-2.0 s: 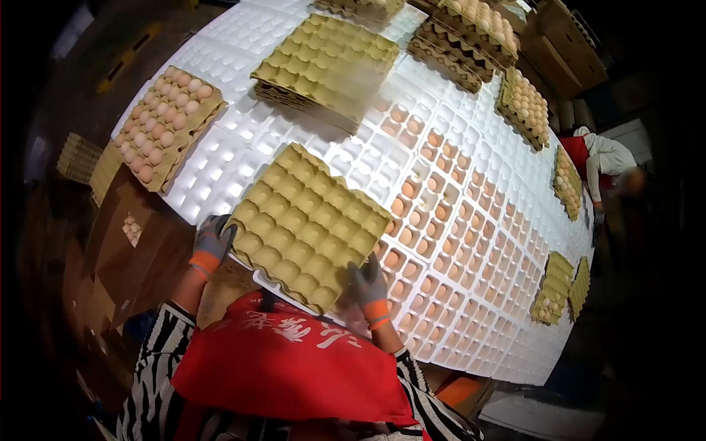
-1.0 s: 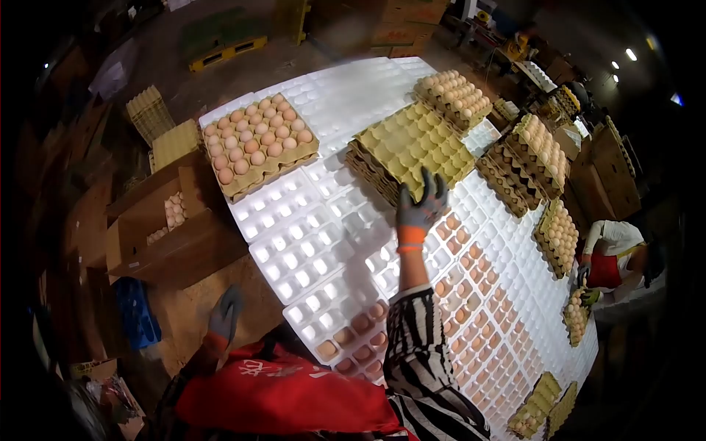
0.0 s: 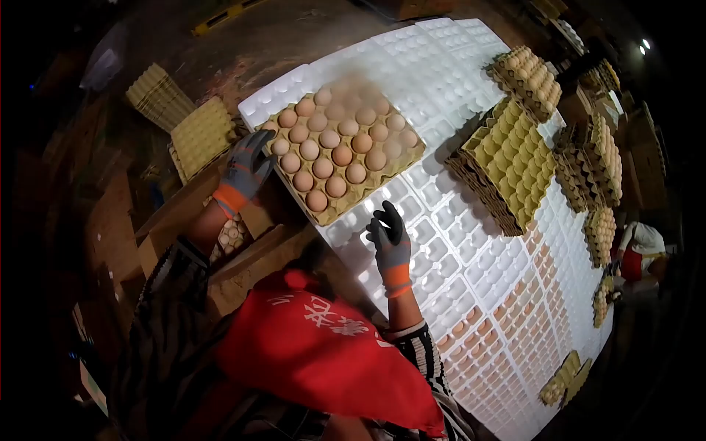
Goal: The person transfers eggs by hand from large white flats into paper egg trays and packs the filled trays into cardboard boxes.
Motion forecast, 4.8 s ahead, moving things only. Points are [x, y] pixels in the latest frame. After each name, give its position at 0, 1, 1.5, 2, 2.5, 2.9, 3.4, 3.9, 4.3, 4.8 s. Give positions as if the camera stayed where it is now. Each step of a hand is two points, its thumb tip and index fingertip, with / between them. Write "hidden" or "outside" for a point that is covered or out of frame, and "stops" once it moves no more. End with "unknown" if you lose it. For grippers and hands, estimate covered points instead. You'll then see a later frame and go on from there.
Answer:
yellow paper egg tray: [340, 146] [341, 139] [472, 304] [513, 365] stops
large brown egg: hidden [305, 96] [445, 282] [503, 355] [507, 364] stops
brown egg: hidden [288, 110] [430, 302] [493, 367] [500, 376] [500, 376] [503, 352] [498, 317] hidden hidden
brown egg: hidden [270, 124] [417, 321] [483, 378] [487, 375] [491, 372] [497, 368] hidden hidden hidden
brown egg: hidden [302, 126] [443, 318] [497, 374] [508, 384] [508, 384] [547, 345] hidden hidden hidden
pale egg: hidden [283, 142] [429, 336] [489, 386] [503, 391] [514, 395] [546, 355] hidden hidden hidden
pale egg: hidden [323, 116] [465, 307] [511, 368] stops
brown egg: hidden [342, 106] [481, 291] [520, 357] stops
brown egg: hidden [335, 202] [456, 372] [501, 404] stops
brown egg: hidden [300, 159] [434, 346] [490, 390] [492, 391] stops
brown egg: hidden [359, 187] [476, 363] [514, 396] stops
pale egg: hidden [340, 135] [472, 321] [513, 373] stops
pale egg: hidden [318, 146] [457, 336] [505, 383] stops
pale egg: hidden [408, 151] [519, 323] [538, 368] stops
brown egg: hidden [421, 141] [532, 310] [545, 360] stops
brown egg: hidden [359, 96] [498, 275] [529, 348] stops
brown egg: hidden [344, 78] [489, 254] [527, 339] stops
brown egg: hidden [359, 73] [506, 242] [535, 331] stops
brown egg: hidden [374, 88] [514, 261] [537, 339] stops
pale egg: hidden [405, 123] [526, 294] [542, 352] stops
left hand: [270, 158]/[271, 131] [279, 92]/[291, 89] [446, 295]/[448, 281] [505, 370]/[505, 355] [481, 391]/[489, 384] [501, 387]/[510, 377] [505, 369]/[507, 353] [508, 325]/[502, 317] [536, 277]/[541, 263] [522, 356]/[536, 349]
right hand: [374, 222]/[385, 204] [396, 181]/[385, 175] [483, 357]/[493, 346] [526, 388]/[521, 382] [490, 395]/[499, 387] [512, 391]/[519, 382] [545, 350]/[548, 342] [527, 299]/[534, 287] [546, 358]/[550, 349] [521, 382]/[530, 372]

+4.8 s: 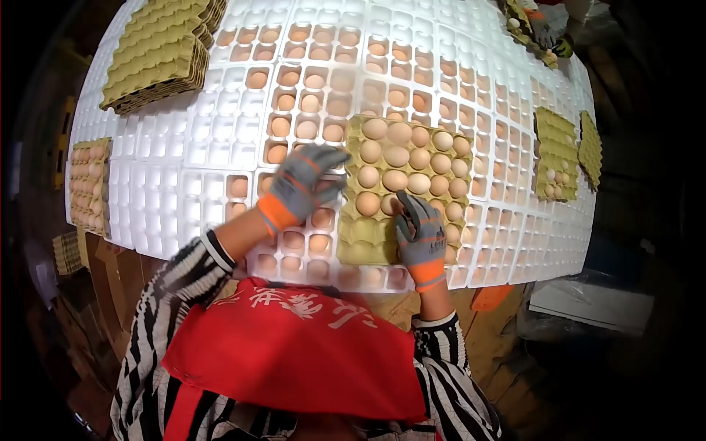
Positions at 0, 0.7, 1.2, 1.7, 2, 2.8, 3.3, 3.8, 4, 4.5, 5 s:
large brown egg: [367, 204] [361, 194] [319, 188] [196, 193] [194, 189] [197, 191] [396, 317] [383, 278] [376, 256] hidden hidden
pale egg: [392, 204] [434, 202] [409, 194] hidden hidden hidden hidden hidden hidden hidden hidden
brown egg: [395, 180] [395, 180] [398, 161] [333, 141] hidden hidden hidden hidden hidden hidden hidden
left hand: [340, 185]/[349, 156] [357, 206]/[357, 179] [304, 194]/[316, 179] [191, 206]/[196, 192] [178, 195]/[186, 185] [185, 198]/[195, 187] [319, 236]/[323, 213] [290, 178]/[289, 165] [282, 184]/[283, 177] [279, 183]/[273, 175] [284, 174]/[279, 164]
right hand: [401, 222]/[402, 197] [420, 202]/[427, 179] [391, 197]/[397, 168] [322, 150]/[331, 132] [239, 107]/[251, 87] [200, 206]/[205, 172] [399, 327]/[401, 312] [389, 286]/[389, 279] [381, 260]/[385, 256] [435, 184]/[443, 184] [441, 186]/[448, 185]

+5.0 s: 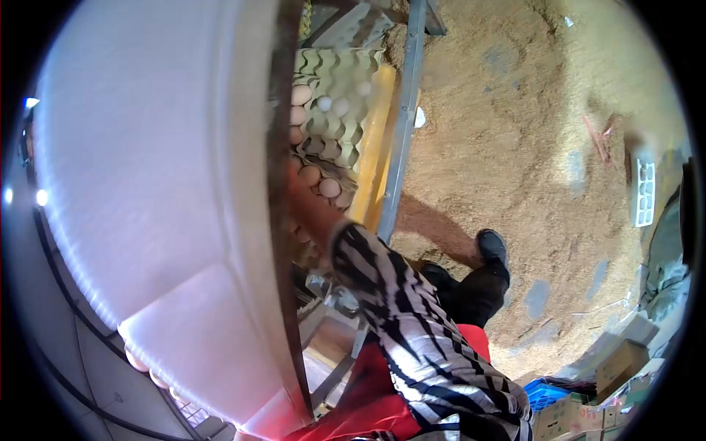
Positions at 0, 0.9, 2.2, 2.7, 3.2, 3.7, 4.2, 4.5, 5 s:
brown egg: [143, 352] [143, 352] [87, 303] hidden hidden hidden hidden hidden hidden
brown egg: [183, 386] [183, 386] [134, 369] [179, 404] [227, 400] hidden hidden hidden hidden
brown egg: [127, 328] [127, 328] [127, 328] [101, 357] [214, 404] hidden hidden hidden hidden
pale egg: [168, 354] [168, 354] [168, 354] [168, 354] [168, 354] [168, 354] [168, 354] [168, 354] [145, 348]
brown egg: hidden hidden hidden hidden hidden hidden [134, 385] [127, 357] [86, 307]
left hand: [230, 369]/[236, 359] [179, 433]/[153, 415] [133, 382]/[131, 354] [184, 416]/[180, 402] [228, 405]/[225, 402] [208, 392]/[200, 386] [194, 390]/[184, 384] [172, 400]/[155, 380] [148, 358]/[141, 346]
right hand: [253, 141]/[257, 119] [150, 427]/[117, 396] [100, 324]/[94, 302] [108, 364]/[108, 344] [221, 407]/[211, 396] [193, 379]/[190, 369] [175, 399]/[163, 386] [132, 359]/[122, 346] [105, 303]/[100, 288]

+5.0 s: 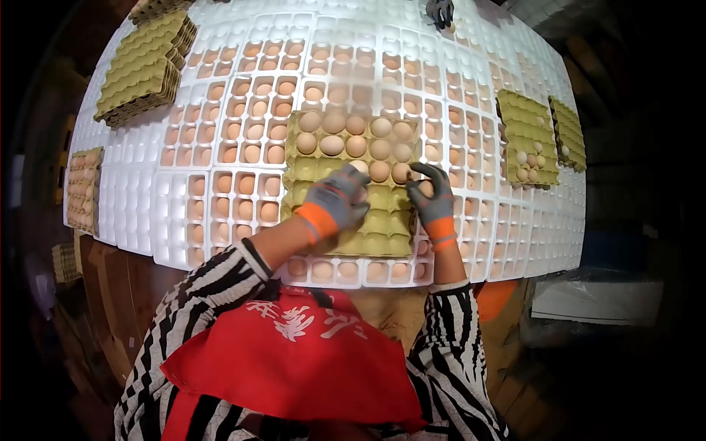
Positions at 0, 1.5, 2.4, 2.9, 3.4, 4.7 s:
pale egg: [403, 152] [403, 152] [403, 152] [410, 150] [424, 140] hidden
brown egg: [403, 130] [403, 130] [403, 130] [403, 130] [407, 127] [163, 251]
brown egg: [332, 144] [332, 144] [332, 144] [332, 144] [334, 145] [126, 243]
left hand: [354, 200]/[357, 186] [148, 199]/[146, 185] [182, 209]/[178, 185] [307, 149]/[312, 134] [334, 154]/[337, 131] [128, 252]/[119, 233]
right hand: [410, 188]/[413, 167] [162, 197]/[158, 180] [314, 190]/[324, 165] [415, 158]/[417, 139] [415, 136]/[416, 115] [162, 257]/[156, 239]

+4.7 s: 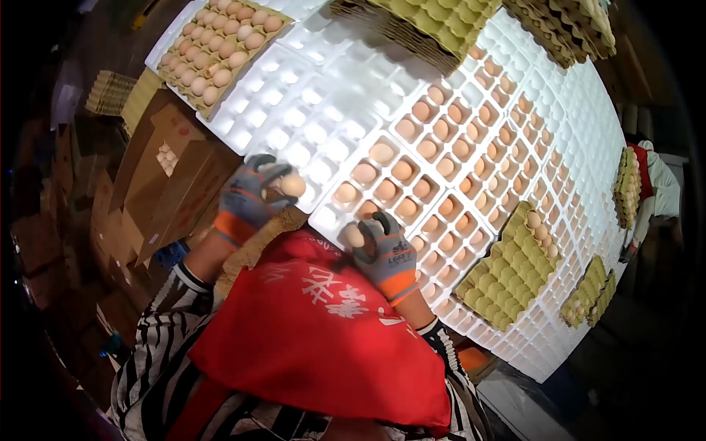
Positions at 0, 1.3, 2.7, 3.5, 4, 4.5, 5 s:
brown egg: [534, 219] [534, 219] [542, 236] hidden hidden hidden hidden
brown egg: [541, 232] [541, 232] [552, 241] [366, 85] hidden hidden hidden
pale egg: [552, 250] [552, 250] [562, 253] [402, 84] hidden hidden hidden
left hand: [291, 200]/[290, 168] [351, 134]/[358, 115] [551, 251]/[557, 232] [372, 90]/[372, 62] [364, 126]/[360, 89] [414, 173]/[432, 142] [471, 295]/[466, 268]
right hand: [360, 249]/[366, 225] [398, 234]/[409, 212] [561, 265]/[564, 255] [401, 83]/[412, 70] [412, 105]/[424, 81] [519, 317]/[527, 321] [516, 308]/[525, 304]

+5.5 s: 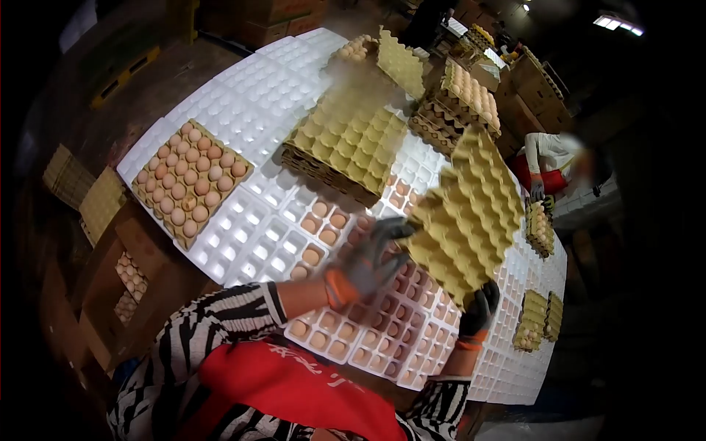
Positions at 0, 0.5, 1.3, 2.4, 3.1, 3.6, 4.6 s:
yellow paper egg tray: [466, 215] [351, 140] [361, 140] [478, 267] stops
stack of empty paper trays: [343, 149] [343, 149] [357, 147] [468, 272] stops
brown egg: hidden hidden hidden [189, 229] [178, 215] [248, 223] [539, 333]
left hand: [401, 258]/[406, 226] [294, 150]/[290, 130] [304, 134]/[303, 135] [162, 222]/[166, 208] [150, 200]/[156, 185] [186, 219]/[193, 204] [400, 334]/[417, 319]
right hand: [474, 296]/[483, 283] [389, 179]/[398, 169] [388, 181]/[393, 176] [359, 272]/[361, 258] [183, 208]/[187, 197] [229, 239]/[245, 216] [542, 334]/[541, 336]

